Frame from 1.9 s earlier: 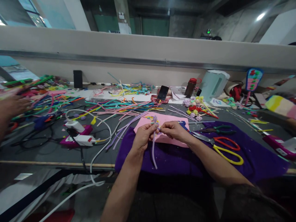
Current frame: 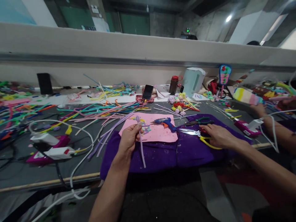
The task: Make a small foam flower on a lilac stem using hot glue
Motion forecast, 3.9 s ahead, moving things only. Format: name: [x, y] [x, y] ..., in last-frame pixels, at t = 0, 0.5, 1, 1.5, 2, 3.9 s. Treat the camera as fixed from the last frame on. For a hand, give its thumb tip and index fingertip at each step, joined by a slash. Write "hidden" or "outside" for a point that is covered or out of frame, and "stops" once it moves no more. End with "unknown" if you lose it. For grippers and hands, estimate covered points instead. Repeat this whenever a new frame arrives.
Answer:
lilac pipe-cleaner stem with flower head: [141, 141] [141, 144] [144, 140] [146, 143] [150, 146] [134, 142]
scissors with red and yellow handles: [202, 136] [199, 153] [159, 147] [159, 146] [169, 147] [204, 138]
blue hot glue gun: [167, 123] [167, 123] [167, 123] [167, 123] [167, 123] [161, 125]
left hand: [142, 125]/[141, 131] [141, 125]/[142, 131] [139, 125]/[141, 130] [143, 127]/[145, 131] [152, 130]/[151, 134] [133, 126]/[135, 127]
right hand: [209, 138]/[200, 127] [197, 158]/[188, 140] [158, 147]/[160, 150] [158, 143]/[161, 151] [166, 143]/[164, 148] [152, 129]/[151, 131]

